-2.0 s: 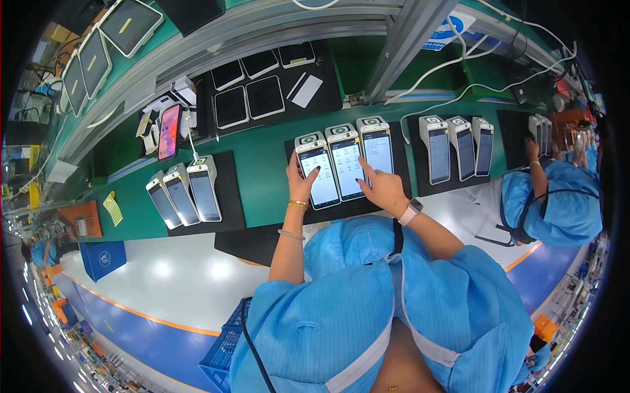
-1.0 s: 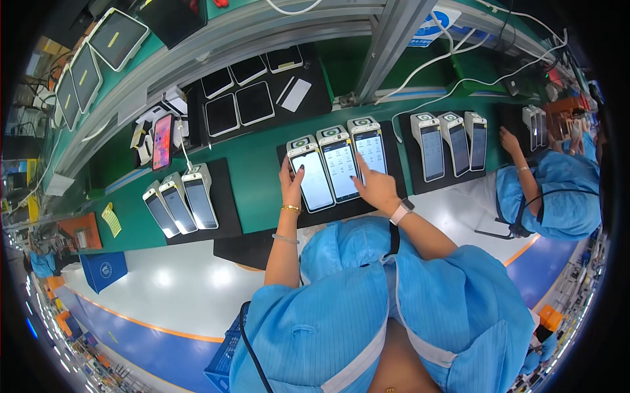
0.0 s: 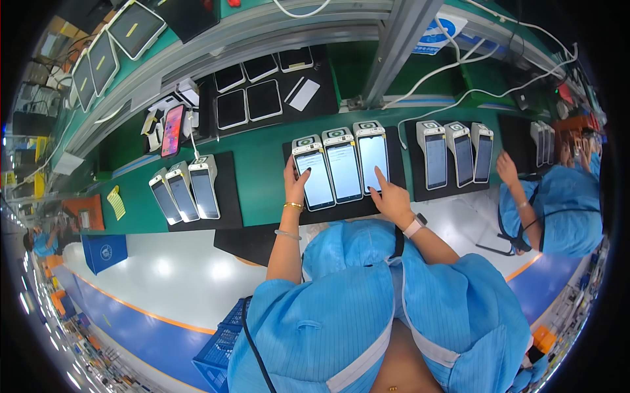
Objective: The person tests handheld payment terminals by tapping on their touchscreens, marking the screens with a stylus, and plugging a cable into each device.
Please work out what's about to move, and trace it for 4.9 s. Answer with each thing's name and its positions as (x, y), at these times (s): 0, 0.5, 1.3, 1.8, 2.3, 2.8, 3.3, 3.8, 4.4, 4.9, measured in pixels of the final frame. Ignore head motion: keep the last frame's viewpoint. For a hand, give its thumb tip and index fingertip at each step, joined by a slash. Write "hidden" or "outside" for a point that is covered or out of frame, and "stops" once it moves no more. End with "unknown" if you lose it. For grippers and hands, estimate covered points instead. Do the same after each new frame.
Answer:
white payment terminal: (183, 193) (183, 193) (183, 193) (183, 193) (183, 193) (183, 193) (183, 193) (228, 189) (220, 187) (223, 200)
white card with black stripe: (302, 93) (302, 93) (302, 93) (302, 93) (302, 93) (306, 99) (311, 95) (321, 92) (296, 110) (186, 166)
left hand: (308, 171)/(294, 154) (216, 219)/(210, 216) (162, 201)/(174, 203) (188, 203)/(197, 204) (182, 197)/(193, 193) (183, 202)/(181, 202) (209, 187)/(212, 186) (208, 181)/(221, 173) (207, 182)/(212, 173) (206, 193)/(209, 182)
right hand: (373, 192)/(377, 167) (327, 207)/(323, 194) (238, 225)/(235, 218) (277, 214)/(277, 211) (312, 118)/(308, 95) (303, 109)/(310, 88) (317, 109)/(313, 95) (331, 100)/(321, 89) (312, 117)/(301, 103) (198, 164)/(196, 160)

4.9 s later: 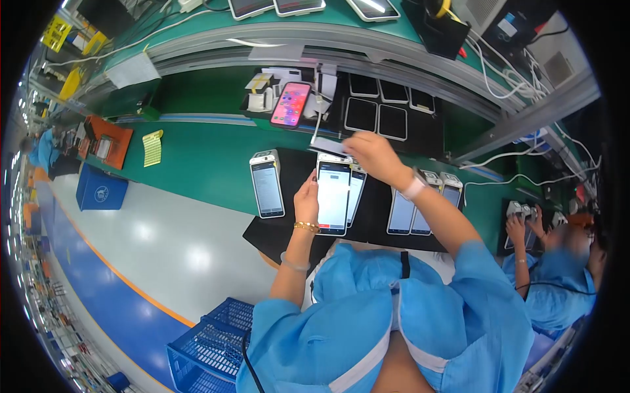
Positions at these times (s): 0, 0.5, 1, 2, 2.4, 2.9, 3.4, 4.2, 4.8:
white payment terminal: (333, 195) (345, 198) (334, 193) (305, 191) (312, 182) stops
white card with black stripe: (330, 145) hidden hidden (445, 134) (432, 129) stops
left hand: (314, 181)/(318, 171) (324, 179)/(329, 167) (311, 179)/(316, 166) (283, 182)/(291, 173) (295, 174)/(302, 170) (274, 184)/(257, 173) (254, 215)/(234, 208) (264, 229)/(245, 223) (265, 235)/(243, 231)
right hand: (351, 150)/(350, 145) (341, 158)/(322, 150) (397, 164)/(378, 154) (448, 138)/(447, 136) (438, 144)/(441, 137) (372, 214)/(368, 211) (356, 232)/(350, 230) (351, 241)/(345, 237) (343, 251)/(338, 247)

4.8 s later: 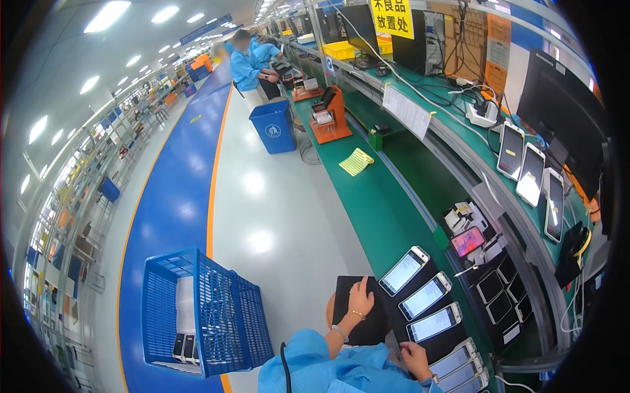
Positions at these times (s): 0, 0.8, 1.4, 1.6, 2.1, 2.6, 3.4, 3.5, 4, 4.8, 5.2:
left hand: (371, 293)/(365, 276) (377, 284)/(373, 270) (415, 275)/(419, 245) (419, 279)/(427, 251) (421, 297)/(430, 287) (426, 297)/(432, 287) (412, 298)/(421, 283) (414, 304)/(421, 293) (414, 294)/(421, 281) (396, 255)/(394, 267) (406, 267)/(410, 269)
right hand: (403, 349)/(401, 344) (406, 350)/(404, 346) (406, 358)/(406, 354) (401, 360)/(401, 354) (436, 333)/(449, 312) (430, 340)/(447, 322) (426, 342)/(443, 321) (426, 341)/(443, 321) (421, 352)/(438, 337) (410, 356)/(418, 351) (410, 361)/(417, 357)

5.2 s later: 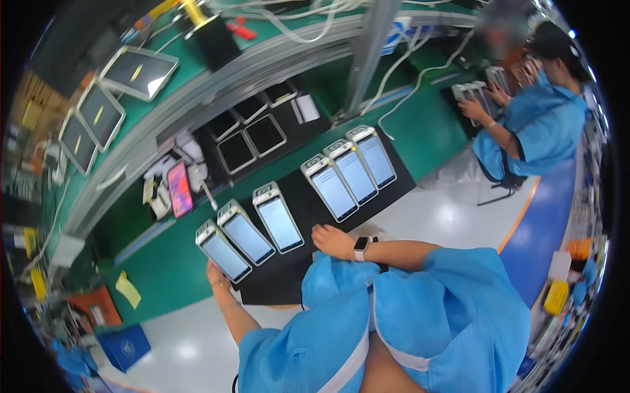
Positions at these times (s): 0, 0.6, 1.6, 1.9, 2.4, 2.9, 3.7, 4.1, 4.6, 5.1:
white payment terminal: (373, 157) (373, 157) (373, 157) (373, 157) (429, 129) (430, 128) (449, 117) (456, 109) (488, 73) (479, 60)
white USB cable: (425, 72) (425, 72) (425, 72) (439, 73) (433, 86) (437, 77) (440, 68) (444, 63) (406, 62) (423, 59)
left hand: (215, 255)/(217, 248) (272, 215)/(272, 208) (430, 117)/(433, 102) (441, 123)/(446, 112) (437, 138)/(439, 137) (451, 105)/(447, 105) (456, 112)/(454, 116) (463, 108)/(462, 112) (467, 80)/(471, 76) (473, 72)/(475, 67)
right hand: (324, 245)/(319, 236) (395, 189)/(392, 184) (456, 103)/(456, 100) (453, 121)/(453, 119) (439, 111)/(429, 115) (438, 138)/(448, 121) (459, 130)/(470, 115) (465, 125)/(477, 107) (494, 75)/(488, 72) (487, 59)/(479, 54)

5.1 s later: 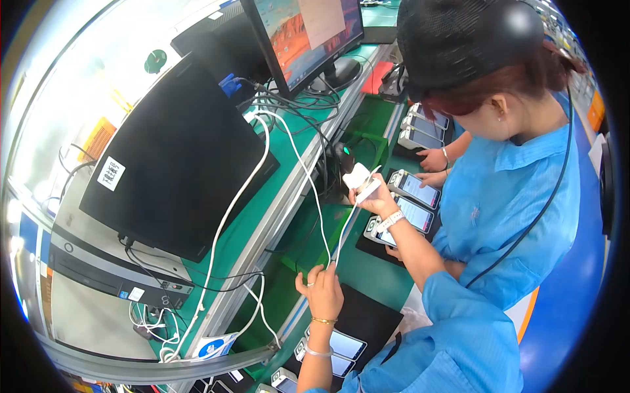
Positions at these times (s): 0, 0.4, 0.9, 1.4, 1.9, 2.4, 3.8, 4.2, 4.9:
white payment terminal: (341, 343) (341, 343) (341, 343) (341, 343) (332, 341) (342, 335) (321, 334) (324, 329) (372, 231)
white payment terminal: (362, 184) (366, 198) (350, 307) (367, 306) stops
white USB cable: (320, 211) (311, 204) (355, 201) (323, 254) (308, 283) (313, 285) (338, 255) (330, 238) (297, 249)
left hand: (335, 277)/(334, 266) (333, 291)/(329, 280) (345, 333)/(348, 327) (302, 347)/(304, 341) (275, 364)/(273, 355) (281, 361)/(280, 356) (312, 353)/(314, 352) (316, 347)/(318, 344) (309, 316)/(311, 308)
right hand: (371, 172)/(357, 176) (368, 200)/(362, 204) (364, 334)/(374, 298) (370, 328)/(383, 299) (336, 343)/(341, 326) (349, 355)/(351, 322) (335, 358)/(339, 323) (341, 352)/(345, 319) (367, 247)/(373, 227)

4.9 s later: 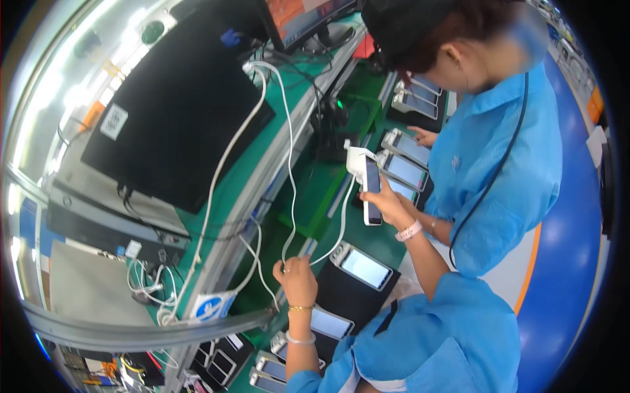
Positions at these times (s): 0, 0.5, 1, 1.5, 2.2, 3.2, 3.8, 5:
white payment terminal: (327, 322) (327, 322) (327, 322) (327, 322) (327, 322) (326, 327) (315, 308) (337, 232)
white payment terminal: (366, 182) (359, 138) (363, 149) (331, 268) (335, 304) (347, 306) stops
white USB cable: (293, 201) (309, 158) (307, 159) (324, 177) (283, 247) (291, 271) (308, 236) (310, 159)
left hand: (306, 267)/(308, 258) (320, 230)/(324, 216) (317, 242)/(319, 229) (326, 290)/(323, 288) (256, 325)/(254, 320) (251, 339)/(249, 337) (303, 328)/(304, 328) (303, 295)/(301, 291)
right hand: (362, 196)/(367, 179) (369, 129)/(356, 131) (367, 148)/(357, 150) (344, 296)/(349, 253) (344, 320)/(347, 287) (323, 344)/(331, 313) (323, 332)/(326, 290) (339, 262)/(362, 216)

